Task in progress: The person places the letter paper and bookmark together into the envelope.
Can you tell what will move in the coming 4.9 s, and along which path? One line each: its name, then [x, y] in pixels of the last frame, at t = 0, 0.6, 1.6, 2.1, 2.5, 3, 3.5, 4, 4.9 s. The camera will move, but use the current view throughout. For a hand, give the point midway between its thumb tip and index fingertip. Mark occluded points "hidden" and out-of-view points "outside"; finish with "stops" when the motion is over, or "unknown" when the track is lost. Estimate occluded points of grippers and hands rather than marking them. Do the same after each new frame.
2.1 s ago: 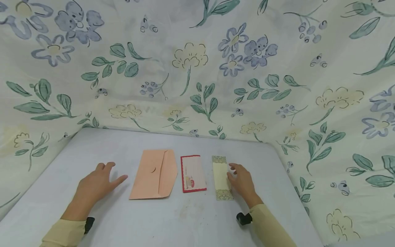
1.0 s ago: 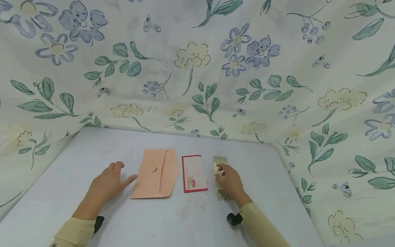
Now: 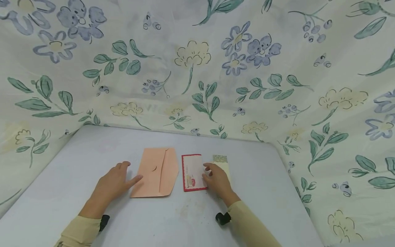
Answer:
left hand: [127, 170] [130, 170] [137, 170] [143, 171] [145, 172] [149, 173] stops
right hand: [193, 170] [187, 170] [178, 170] [176, 170] [173, 170] [172, 169] [171, 170] [171, 170] [167, 170]

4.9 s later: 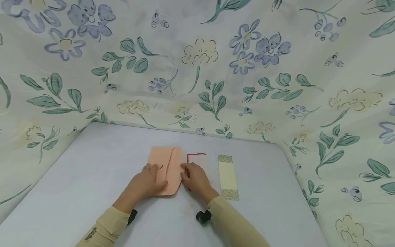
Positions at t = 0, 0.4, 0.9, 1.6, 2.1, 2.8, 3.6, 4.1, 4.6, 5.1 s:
left hand: [153, 173] [154, 174] [164, 173] [161, 172] [159, 170] [162, 170] stops

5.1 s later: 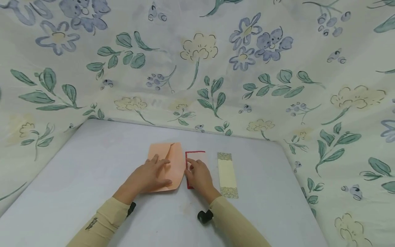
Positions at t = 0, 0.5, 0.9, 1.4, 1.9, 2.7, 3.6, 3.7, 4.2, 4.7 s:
right hand: [177, 164] [185, 163] [189, 161] [192, 163] [192, 164] [191, 166] [193, 164] [193, 164] [194, 162] [195, 161]

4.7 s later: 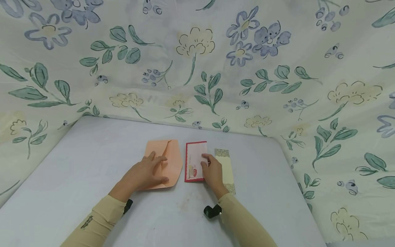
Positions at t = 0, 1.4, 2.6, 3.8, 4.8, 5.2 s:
red-bordered letter paper: [197, 162] [194, 160] [189, 159] [183, 161] [178, 162] [176, 162]
right hand: [192, 158] [190, 156] [185, 155] [179, 157] [173, 159] [172, 159]

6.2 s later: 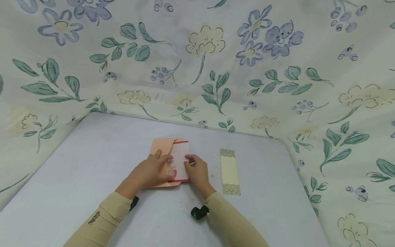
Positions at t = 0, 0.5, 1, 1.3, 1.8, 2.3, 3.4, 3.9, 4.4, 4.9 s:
red-bordered letter paper: [178, 161] [177, 161] [174, 161] [174, 161] [173, 162] [171, 162] stops
right hand: [176, 159] [176, 159] [173, 160] [174, 158] [171, 159] [169, 159] [165, 159] [164, 158] [163, 159] [166, 158]

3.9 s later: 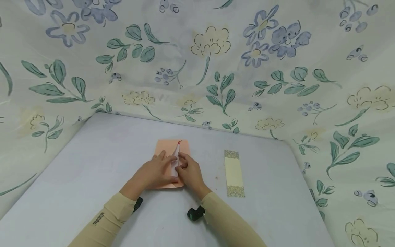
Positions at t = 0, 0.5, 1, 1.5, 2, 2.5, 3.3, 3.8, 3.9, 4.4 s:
right hand: [168, 159] [167, 159] [170, 159] [174, 159] [177, 159] [181, 159] [186, 160] [189, 159] [190, 159] [192, 159]

